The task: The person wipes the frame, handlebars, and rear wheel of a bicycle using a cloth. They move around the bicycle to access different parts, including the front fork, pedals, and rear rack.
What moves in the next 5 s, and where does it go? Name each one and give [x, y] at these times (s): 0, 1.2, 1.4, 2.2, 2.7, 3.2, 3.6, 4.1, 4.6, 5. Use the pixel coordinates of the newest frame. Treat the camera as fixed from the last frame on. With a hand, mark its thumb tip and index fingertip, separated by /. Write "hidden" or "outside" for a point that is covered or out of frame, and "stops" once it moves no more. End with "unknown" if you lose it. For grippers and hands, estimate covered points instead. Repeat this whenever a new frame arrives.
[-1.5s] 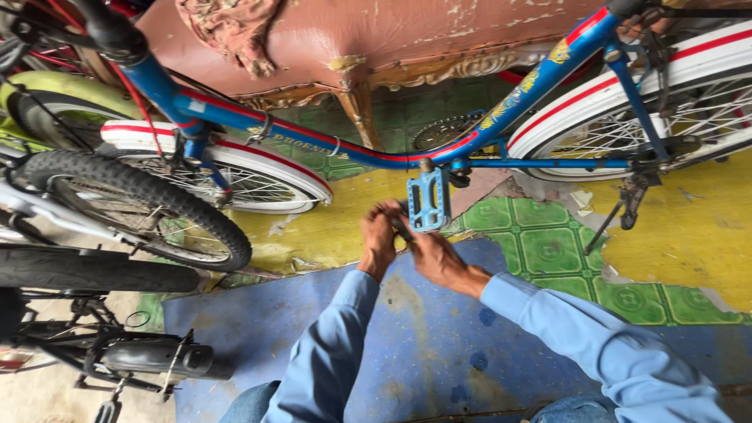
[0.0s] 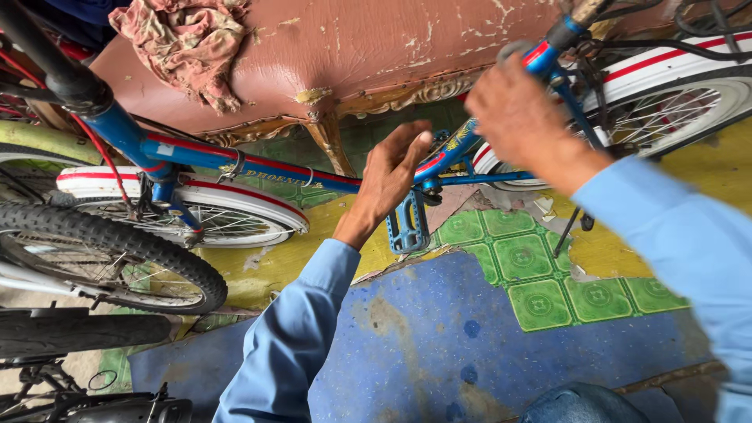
small grey wiping cloth: [512, 52] outside outside [125, 1] outside outside [74, 148] [138, 195] outside [147, 178]
left hand: [425, 139]/[426, 127] [37, 89]/[12, 58] outside outside/[106, 98] outside/[94, 194] outside/[97, 169] outside/[97, 155] outside/[115, 182] outside unknown
right hand: [480, 128]/[485, 94] [81, 12]/outside outside outside/[133, 32] outside outside [141, 141]/[84, 152] [173, 192]/[113, 201] unknown

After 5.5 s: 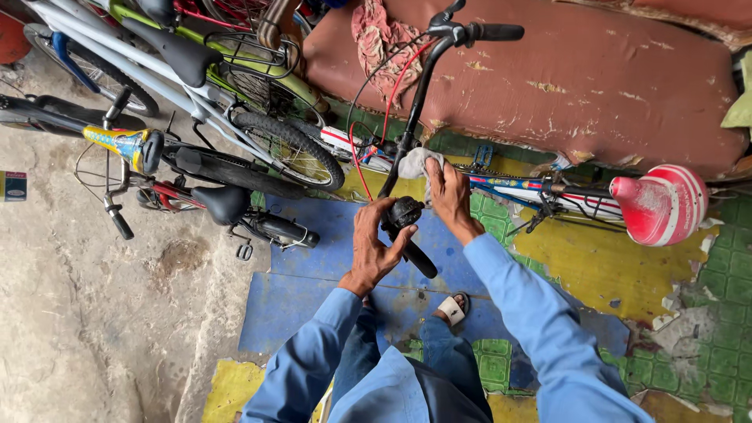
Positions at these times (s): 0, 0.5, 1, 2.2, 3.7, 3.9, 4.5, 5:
small grey wiping cloth: [418, 163] [424, 210] [438, 199] [399, 192] [407, 168] [405, 170] [375, 162] [378, 153]
left hand: [414, 228]/[395, 200] [376, 191]/[391, 172] [365, 203]/[379, 180] [345, 181]/[364, 166] [378, 178]/[388, 187] [357, 167]/[370, 165] [339, 136]/[359, 146] [368, 125]/[377, 141]
right hand: [429, 158]/[433, 167] [421, 215]/[412, 212] [425, 211]/[422, 204] [397, 183]/[387, 182] [407, 165]/[395, 148] [399, 152]/[390, 135] [376, 140]/[374, 134] [380, 139]/[373, 128]

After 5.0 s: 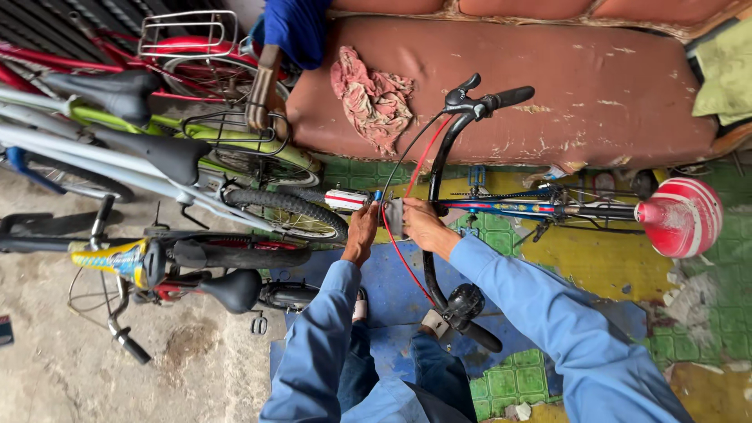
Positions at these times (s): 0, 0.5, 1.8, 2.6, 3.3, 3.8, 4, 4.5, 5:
small grey wiping cloth: [394, 217] [392, 216] [388, 213] [392, 208] [373, 201] [386, 242] [398, 250] [401, 253] [426, 289]
left hand: [379, 193]/[388, 204] [383, 193]/[393, 206] [387, 187]/[390, 198] [372, 197]/[369, 197] [361, 193]/[361, 190] [364, 193]/[364, 198] [371, 200]/[371, 206] [383, 211]/[381, 214] [426, 286]/[433, 281]
right hand: [394, 205]/[385, 195] [392, 195]/[386, 192] [396, 252]/[398, 255] [400, 208]/[392, 190] [375, 192]/[374, 187] [398, 237]/[390, 233] [415, 264]/[405, 259] [412, 248]/[410, 250] [426, 296]/[429, 287]

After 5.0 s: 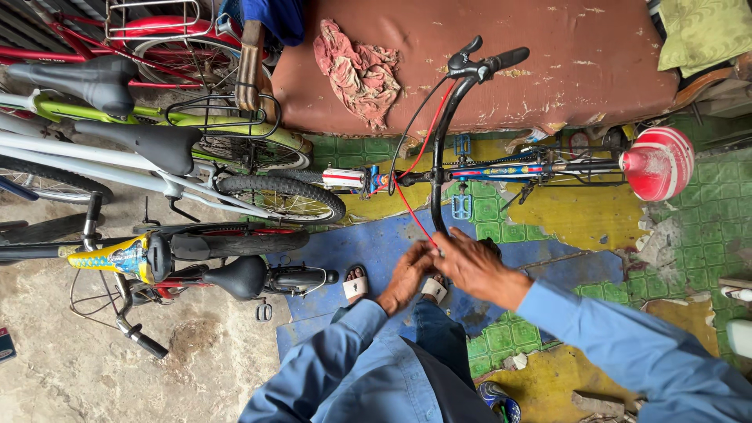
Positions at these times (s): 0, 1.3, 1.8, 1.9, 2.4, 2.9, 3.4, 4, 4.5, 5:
small grey wiping cloth: [436, 253] [411, 129] [428, 111] [427, 115] [387, 174] [391, 198] [362, 160] [343, 180] [404, 116] [418, 118]
left hand: [435, 250]/[440, 246] [403, 87]/[399, 90] [437, 92]/[430, 101] [439, 92]/[429, 102] [387, 166]/[387, 169] [394, 210]/[392, 200] [352, 150]/[352, 155] [330, 183]/[330, 175] [395, 99]/[407, 96] [442, 87]/[452, 80]
right hand: [439, 258]/[440, 250] [420, 133]/[419, 125] [487, 98]/[498, 57] [491, 97]/[495, 57] [487, 97]/[489, 63] [490, 98]/[491, 63] stops

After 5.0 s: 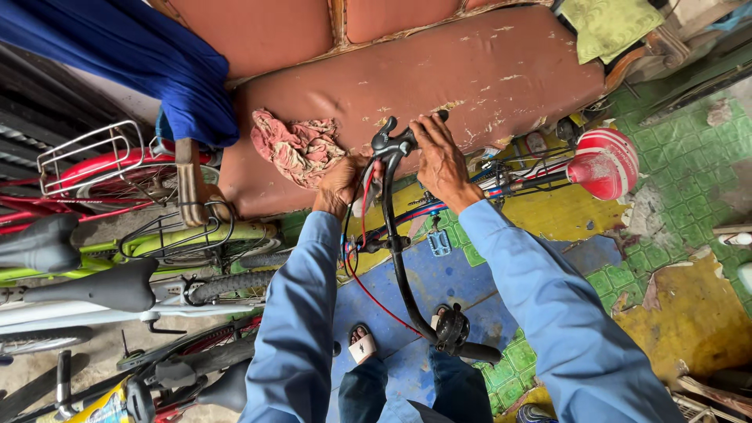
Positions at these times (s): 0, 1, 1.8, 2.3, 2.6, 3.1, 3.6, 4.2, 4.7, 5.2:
small grey wiping cloth: [362, 188] [356, 219] [326, 236] [370, 132] [376, 140] [401, 157] [372, 148] [367, 146] [379, 148] [408, 166]
left hand: [375, 154]/[383, 144] [347, 196]/[350, 193] [305, 215]/[316, 217] [372, 150]/[374, 126] [380, 175]/[389, 146] [395, 187]/[375, 168] [373, 163]/[353, 146] [369, 166]/[350, 147] [374, 166]/[343, 138] [374, 168]/[344, 141]
right hand: [427, 154]/[414, 123] [429, 153]/[412, 122] [430, 156]/[413, 119] [429, 182]/[421, 166] [420, 184]/[414, 171] [409, 154]/[411, 138] [383, 144]/[379, 137] [373, 152]/[371, 148] [386, 165]/[373, 157] [414, 158]/[407, 147]

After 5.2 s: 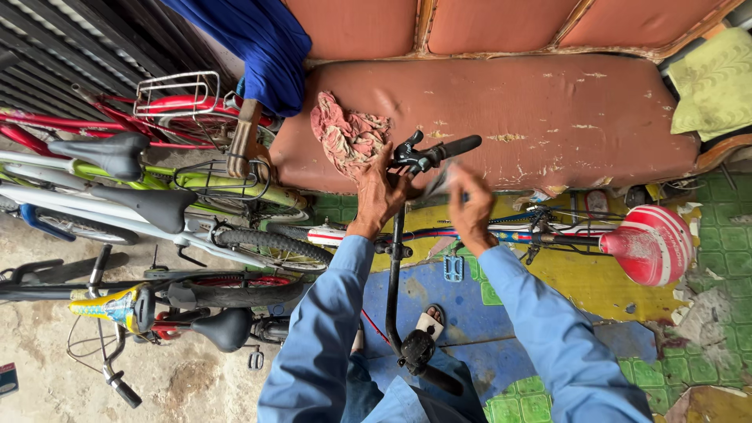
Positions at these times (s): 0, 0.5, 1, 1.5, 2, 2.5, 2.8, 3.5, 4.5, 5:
small grey wiping cloth: [439, 182] [422, 179] [434, 160] [411, 165] [401, 160] [403, 167] [406, 166] [396, 149] [405, 179] [387, 191]
left hand: [407, 175]/[386, 141] [408, 177]/[387, 139] [407, 176]/[388, 140] [397, 177]/[387, 143] [393, 174]/[389, 166] [396, 184]/[382, 169] [382, 175]/[381, 168] [410, 174]/[411, 166] [414, 202]/[403, 172] [405, 215]/[390, 184]
right hand: [448, 176]/[445, 164] [423, 156]/[419, 148] [431, 181]/[429, 161] [413, 184]/[404, 170] [401, 156]/[401, 149] [420, 156]/[416, 148] [428, 168]/[427, 153] [430, 164]/[421, 147] [413, 164]/[409, 169] [407, 181]/[400, 181]

